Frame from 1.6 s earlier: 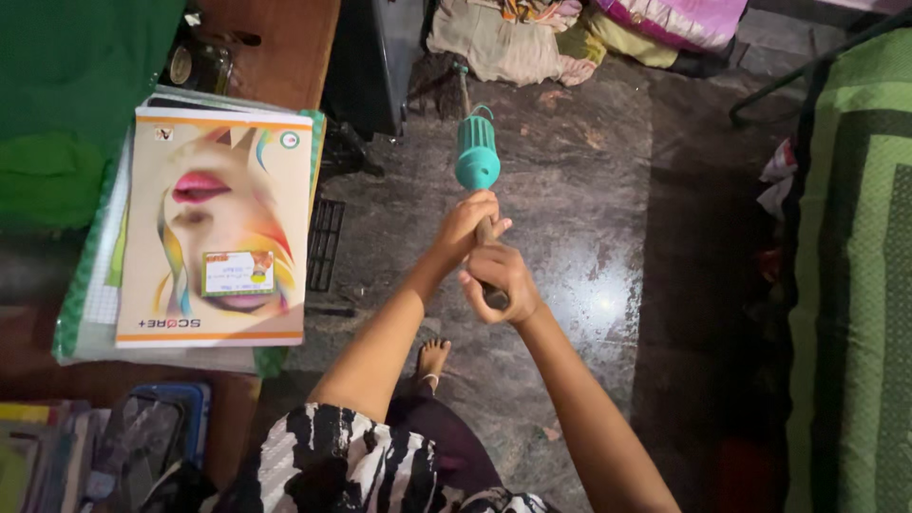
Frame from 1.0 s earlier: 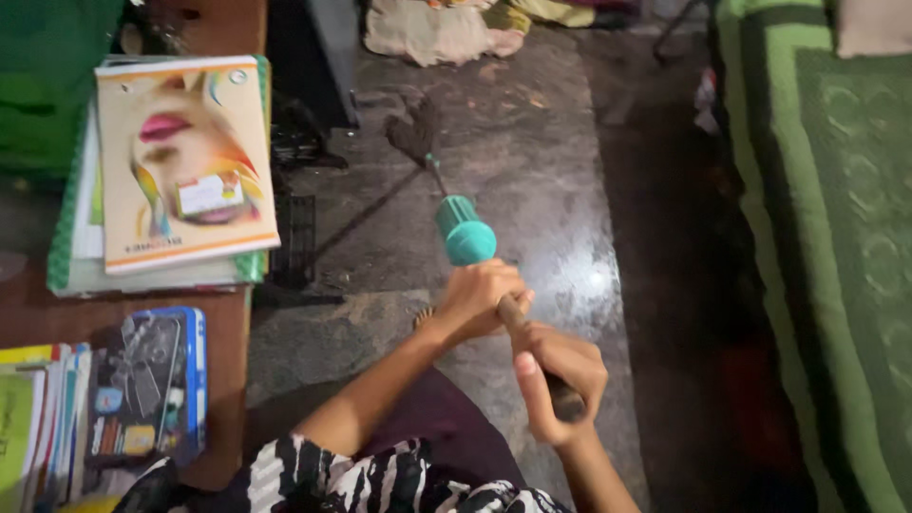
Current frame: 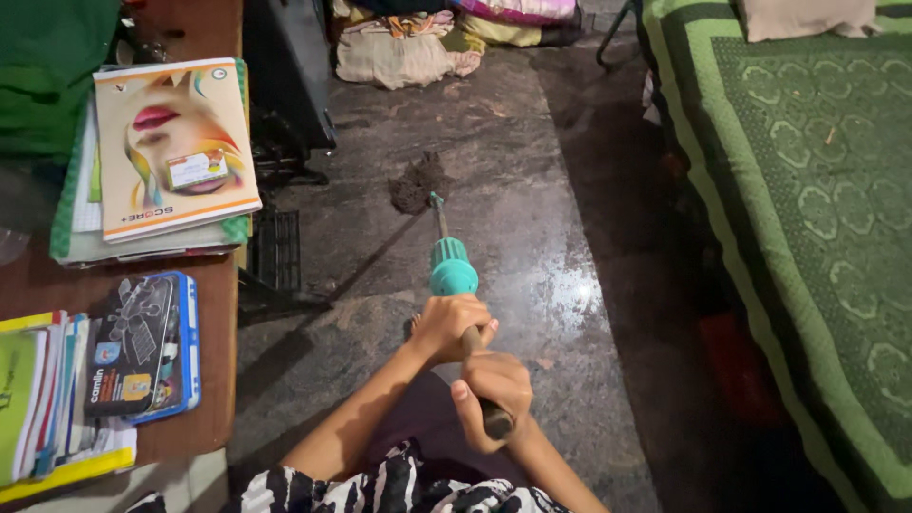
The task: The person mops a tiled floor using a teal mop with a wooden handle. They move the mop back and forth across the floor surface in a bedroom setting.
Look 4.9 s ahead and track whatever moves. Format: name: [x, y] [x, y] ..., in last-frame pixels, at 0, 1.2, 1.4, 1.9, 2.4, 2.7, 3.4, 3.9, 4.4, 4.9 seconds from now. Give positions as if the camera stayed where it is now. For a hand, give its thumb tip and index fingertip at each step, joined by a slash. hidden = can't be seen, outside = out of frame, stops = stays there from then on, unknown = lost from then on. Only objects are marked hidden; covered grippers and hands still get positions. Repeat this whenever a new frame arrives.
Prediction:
teal mop with wooden handle: [453, 275] [472, 98] [476, 138] [495, 232] [521, 127] [524, 62] [547, 39] [570, 113] [576, 89] [566, 11]
left hand: [494, 324]/[477, 331] [504, 167]/[496, 170] [507, 211]/[491, 216] [506, 295]/[487, 298] [527, 188]/[511, 194] [531, 127]/[514, 131] [551, 108]/[538, 111] [566, 186]/[547, 186] [574, 152]/[559, 156] [563, 85]/[553, 81]
right hand: [458, 384]/[476, 399] [483, 155]/[494, 165] [477, 214]/[494, 227] [440, 353]/[470, 360] [480, 204]/[504, 212] [497, 118]/[514, 123] [525, 82]/[535, 90] [512, 174]/[550, 188] [542, 135]/[572, 151] [539, 56]/[556, 63]

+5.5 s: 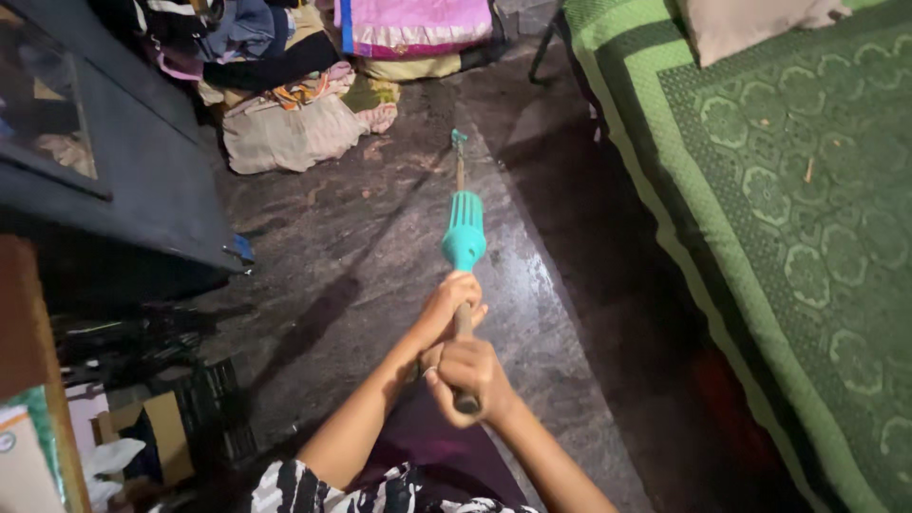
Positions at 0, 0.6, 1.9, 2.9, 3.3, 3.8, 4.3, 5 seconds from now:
teal mop with wooden handle: [463, 242] [465, 427] [519, 152] [556, 477] [575, 387] [586, 247] [569, 296] outside
left hand: [483, 309]/[468, 308] [486, 490]/[463, 493] [524, 220]/[506, 210] outside [565, 443]/[544, 437] [567, 311]/[554, 302] [554, 360]/[540, 350] outside
right hand: [432, 373]/[446, 384] outside [461, 245]/[471, 250] outside outside [509, 342]/[523, 354] [493, 405]/[510, 418] outside

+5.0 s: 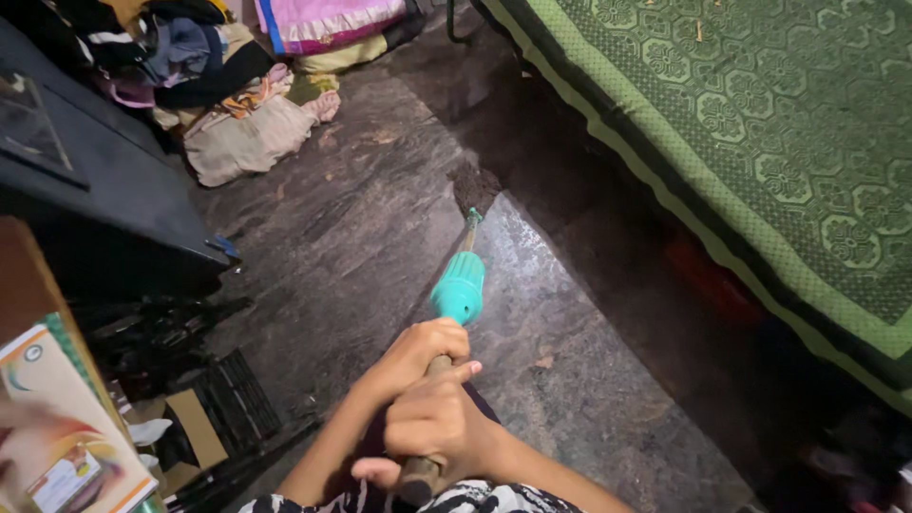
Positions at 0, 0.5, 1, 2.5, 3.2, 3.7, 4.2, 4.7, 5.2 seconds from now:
teal mop with wooden handle: [457, 296] [470, 238] [476, 154] [519, 339] [524, 216] [512, 247] [541, 444] [549, 419] [541, 259]
left hand: [477, 372]/[447, 366] [479, 310]/[461, 308] [487, 225]/[470, 217] [531, 408]/[505, 401] [524, 282]/[507, 274] [521, 316]/[495, 306] outside/[530, 506] [553, 487]/[517, 477] [541, 320]/[521, 308]
right hand: [362, 469]/[421, 454] [384, 357]/[422, 363] [427, 236]/[444, 240] [448, 455]/[480, 478] [454, 300]/[467, 306] [442, 338]/[456, 346] outside outside [441, 362]/[467, 374]

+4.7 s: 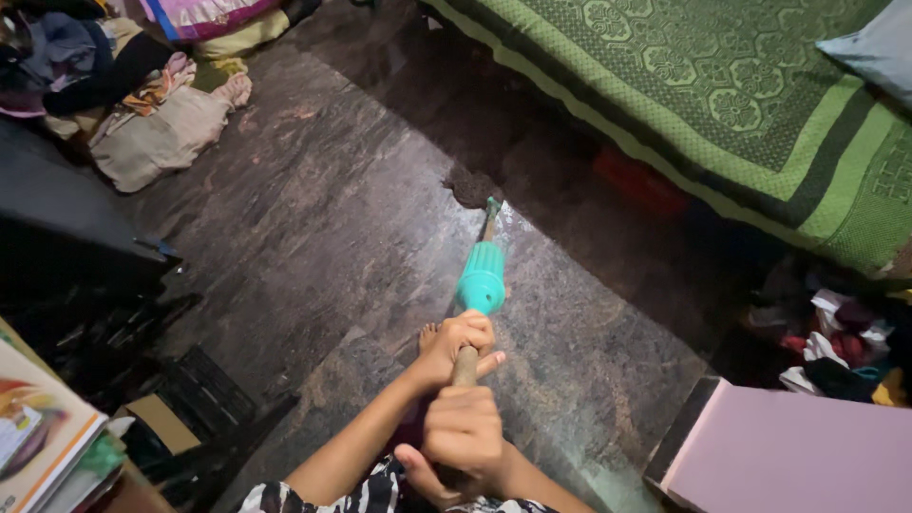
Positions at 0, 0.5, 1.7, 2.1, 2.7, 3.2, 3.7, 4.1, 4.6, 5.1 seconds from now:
teal mop with wooden handle: [482, 288] [458, 157] [483, 348] [500, 333] [511, 180] [503, 160] [500, 335] [493, 434] [484, 324] [484, 198]
left hand: [502, 358]/[468, 356] [472, 218]/[450, 209] [498, 424]/[457, 415] [505, 399]/[468, 390] [515, 248]/[498, 229] [502, 225]/[484, 209] [510, 399]/[484, 392] outside/[473, 491] [508, 388]/[490, 382] [512, 261]/[510, 259]
right hand: [400, 451]/[449, 457] [378, 266]/[404, 271] outside [397, 471]/[436, 493] [436, 265]/[451, 275] [419, 242]/[432, 249] [409, 483]/[446, 499] outside [416, 470]/[464, 477] [457, 256]/[468, 274]

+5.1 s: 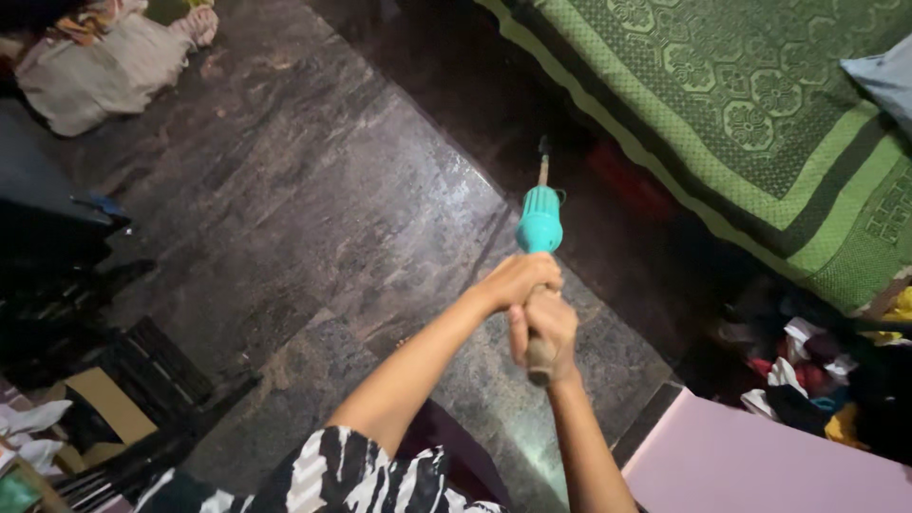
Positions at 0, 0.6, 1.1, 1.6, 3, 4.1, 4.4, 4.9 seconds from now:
teal mop with wooden handle: [540, 229] [554, 319] outside [514, 375] [504, 462] [387, 315] [291, 287] [318, 368]
left hand: [552, 293]/[550, 290] [598, 376]/[601, 364] outside [637, 431]/[622, 423] [621, 460]/[603, 466] [514, 331]/[501, 328] [416, 298]/[405, 296] [442, 355]/[431, 359]
right hand: [517, 305]/[526, 326] [590, 442]/[598, 443] outside [730, 504]/[697, 508] outside [529, 389]/[530, 395] [394, 336]/[408, 347] [433, 429]/[447, 429]

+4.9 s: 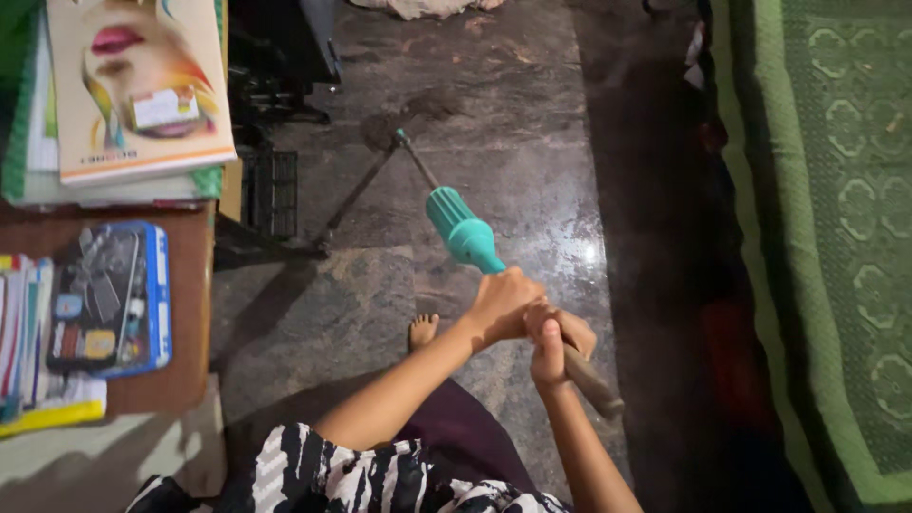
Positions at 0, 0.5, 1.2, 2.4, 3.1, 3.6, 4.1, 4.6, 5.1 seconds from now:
teal mop with wooden handle: [469, 238] [541, 450] [507, 365] [440, 285] [522, 427] [472, 343] [382, 287] [418, 312] [479, 475]
left hand: [543, 309]/[529, 306] outside/[628, 506] [620, 434]/[607, 426] [537, 329]/[532, 323] [657, 480]/[642, 460] [619, 383]/[601, 368] [491, 308]/[480, 286] [550, 342]/[537, 340] [579, 463]/[577, 458]
right hand: [551, 322]/[545, 340] outside outside [593, 390]/[594, 412] outside [827, 479]/[778, 470] [644, 343]/[621, 372] outside outside

